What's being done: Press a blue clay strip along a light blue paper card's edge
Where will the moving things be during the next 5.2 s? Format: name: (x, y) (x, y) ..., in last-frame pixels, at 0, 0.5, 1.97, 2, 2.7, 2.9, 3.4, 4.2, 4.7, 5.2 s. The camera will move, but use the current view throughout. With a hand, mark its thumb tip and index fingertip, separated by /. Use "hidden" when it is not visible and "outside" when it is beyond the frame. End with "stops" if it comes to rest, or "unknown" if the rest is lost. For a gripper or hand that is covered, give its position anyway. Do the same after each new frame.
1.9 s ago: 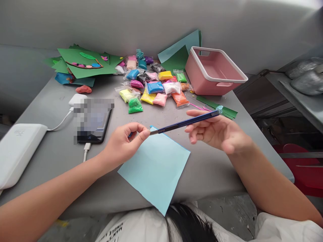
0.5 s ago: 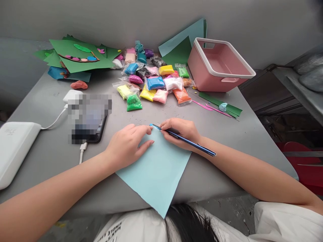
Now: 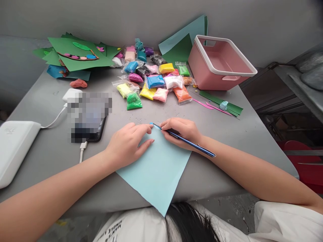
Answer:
dark blue craft knife: (185, 141) (187, 142) (189, 146) (189, 146) (193, 149) (195, 151) (200, 154) (206, 144) (179, 130) (190, 113)
right hand: (165, 131)/(164, 134) (167, 133)/(166, 135) (170, 137)/(168, 138) (170, 137)/(168, 138) (174, 140)/(173, 142) (175, 141)/(174, 143) (179, 143)/(178, 146) (181, 134)/(179, 137) (176, 122)/(166, 113) (178, 114)/(174, 110)

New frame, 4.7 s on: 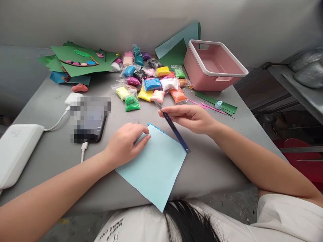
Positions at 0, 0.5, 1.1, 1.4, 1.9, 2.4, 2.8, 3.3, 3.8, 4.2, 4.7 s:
dark blue craft knife: (174, 129) (185, 113) (174, 142) (173, 141) (174, 140) (173, 139) (174, 139) (176, 139) (180, 143) stops
left hand: (147, 136)/(147, 135) (148, 139)/(150, 136) (152, 144)/(153, 132) stops
right hand: (171, 121)/(161, 113) (173, 114)/(170, 111) (164, 133)/(164, 134) (163, 132)/(163, 133) (162, 131)/(163, 134) (162, 132)/(164, 135) (164, 132)/(167, 136) (165, 130)/(167, 133) (170, 135)/(170, 138) stops

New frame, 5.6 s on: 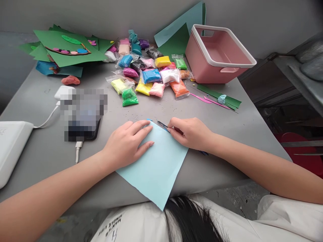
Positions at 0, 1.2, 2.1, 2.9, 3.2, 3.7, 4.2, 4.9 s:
dark blue craft knife: (182, 136) (189, 141) (191, 142) (191, 145) (190, 145) (195, 148) (199, 151) (208, 156)
left hand: (151, 141)/(152, 128) (152, 141)/(151, 128) (151, 141)/(151, 128) (155, 150)/(162, 140) (156, 150)/(162, 140) stops
right hand: (172, 129)/(172, 132) (178, 134)/(179, 137) (181, 134)/(182, 137) (179, 138)/(180, 140) (178, 138)/(179, 140) (183, 140)/(185, 144) (186, 142)/(190, 148) (195, 147)/(198, 153)

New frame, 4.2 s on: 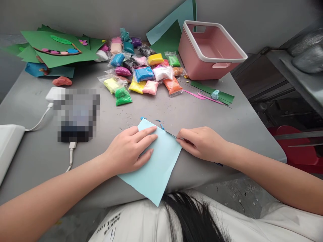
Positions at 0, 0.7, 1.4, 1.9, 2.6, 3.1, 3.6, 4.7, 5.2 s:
dark blue craft knife: (193, 147) (201, 151) (210, 156) (207, 145) (198, 147) (197, 145) (190, 142) (187, 140) (183, 138)
left hand: (151, 148)/(156, 138) (152, 148)/(156, 138) (152, 151)/(160, 147) (173, 175)/(177, 154) (175, 175)/(173, 150) (174, 175)/(173, 149) (175, 176)/(170, 147) (174, 172)/(168, 145) (174, 171)/(167, 145)
right hand: (180, 139)/(184, 144) (189, 143)/(192, 149) (196, 148)/(198, 153) (196, 139)/(197, 144) (186, 141)/(187, 144) (184, 137)/(189, 143) (178, 137)/(180, 141) (176, 134)/(178, 138) (172, 133)/(173, 135)

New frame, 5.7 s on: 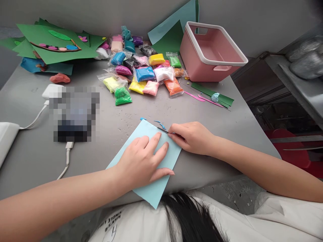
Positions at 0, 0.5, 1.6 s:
dark blue craft knife: (183, 140) (183, 141) (189, 138)
right hand: (171, 134)/(173, 137) (172, 135)/(173, 138) (177, 131)/(178, 134)

